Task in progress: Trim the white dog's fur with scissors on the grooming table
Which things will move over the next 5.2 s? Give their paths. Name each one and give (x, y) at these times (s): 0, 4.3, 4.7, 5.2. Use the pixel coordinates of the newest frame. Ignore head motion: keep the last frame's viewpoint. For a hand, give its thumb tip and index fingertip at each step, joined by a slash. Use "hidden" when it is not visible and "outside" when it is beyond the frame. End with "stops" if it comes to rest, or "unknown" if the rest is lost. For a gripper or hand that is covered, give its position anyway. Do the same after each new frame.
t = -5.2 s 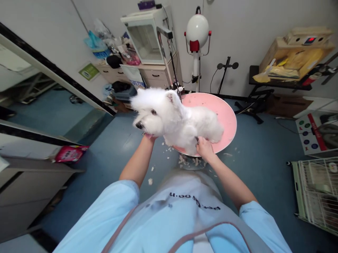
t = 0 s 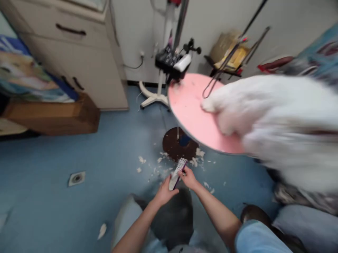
metal grooming scissors: hidden hidden (291, 156) (305, 110)
fluffy white dog: (275, 119) (308, 80) (337, 65) (336, 70)
left hand: (176, 190)/(172, 181) (321, 107)/(315, 105) (330, 94)/(335, 99) outside

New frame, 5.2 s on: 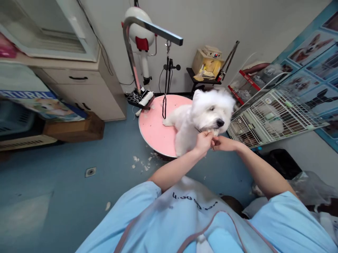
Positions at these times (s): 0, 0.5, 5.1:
metal grooming scissors: (204, 134) (200, 134) (205, 142)
fluffy white dog: (198, 119) (195, 118) (203, 124)
left hand: (212, 133)/(215, 137) (214, 133)/(214, 138) (224, 142)/(225, 144)
right hand: (213, 150)/(213, 148) (211, 150)/(213, 149) (210, 157)/(211, 157)

